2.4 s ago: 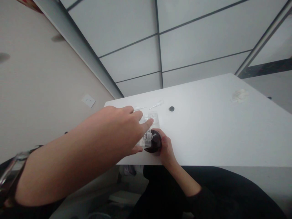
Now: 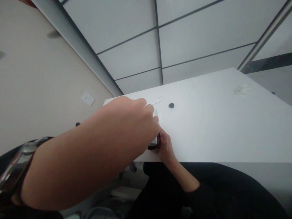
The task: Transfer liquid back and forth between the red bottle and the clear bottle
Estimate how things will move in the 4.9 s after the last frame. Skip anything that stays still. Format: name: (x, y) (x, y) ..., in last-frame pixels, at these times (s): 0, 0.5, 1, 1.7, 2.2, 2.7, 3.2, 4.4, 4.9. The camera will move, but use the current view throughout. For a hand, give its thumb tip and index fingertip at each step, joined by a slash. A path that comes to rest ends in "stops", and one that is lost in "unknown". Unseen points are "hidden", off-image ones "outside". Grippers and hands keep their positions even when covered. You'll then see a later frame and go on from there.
dark red round bottle: (156, 142) (156, 145) (155, 142) (152, 138) (152, 138) (154, 138) (154, 138) (158, 145) (158, 146)
clear square glass bottle: hidden hidden (147, 136) (132, 134) (135, 132) (142, 135) (149, 138) hidden hidden

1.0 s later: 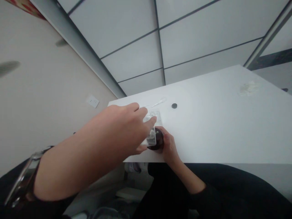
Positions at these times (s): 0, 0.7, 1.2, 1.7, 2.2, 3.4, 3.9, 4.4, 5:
clear square glass bottle: (150, 137) (134, 135) (138, 134) (145, 136) (152, 140) hidden hidden (138, 134) (128, 128)
left hand: (139, 143)/(150, 122) (136, 142)/(147, 119) (136, 141)/(150, 120) (136, 139)/(150, 125) (139, 136)/(150, 128) (139, 137)/(144, 137) (143, 136)/(147, 135) (149, 144)/(149, 120) (129, 137)/(130, 118)

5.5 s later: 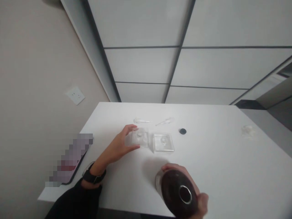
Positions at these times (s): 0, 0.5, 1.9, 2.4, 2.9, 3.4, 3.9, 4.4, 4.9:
dark red round bottle: (176, 190) hidden (163, 174) stops
clear square glass bottle: (163, 143) (163, 143) (163, 143) (163, 143) (163, 143) (164, 143) (165, 144) (173, 144) (191, 149)
left hand: (141, 145)/(137, 128) (138, 142)/(129, 117) (168, 186)/(159, 157) unknown

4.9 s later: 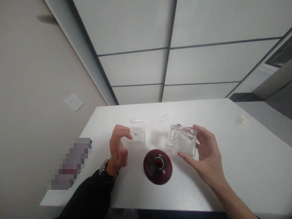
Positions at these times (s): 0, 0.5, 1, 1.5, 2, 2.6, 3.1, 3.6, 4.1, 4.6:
clear square glass bottle: (182, 141) (192, 148) (193, 157) (193, 160) (193, 161) (189, 162) (187, 163) (186, 163) stops
left hand: (124, 148)/(125, 142) (161, 198)/(159, 154) (162, 194)/(159, 152) (129, 144)/(126, 134) (136, 157)/(138, 139) (160, 187)/(154, 152) stops
right hand: (176, 150)/(190, 127) (190, 162)/(197, 129) (198, 174)/(199, 134) (194, 171)/(197, 139) (191, 172)/(199, 145) (186, 175)/(192, 147) (185, 177)/(189, 147) (183, 174)/(187, 146) (183, 176)/(186, 147) (183, 176)/(185, 147)

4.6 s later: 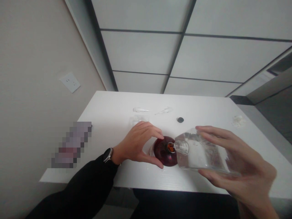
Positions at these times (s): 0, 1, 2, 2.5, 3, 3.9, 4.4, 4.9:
clear square glass bottle: (203, 151) (204, 151) (205, 151) (206, 151) (207, 153) (208, 156) (206, 156) hidden

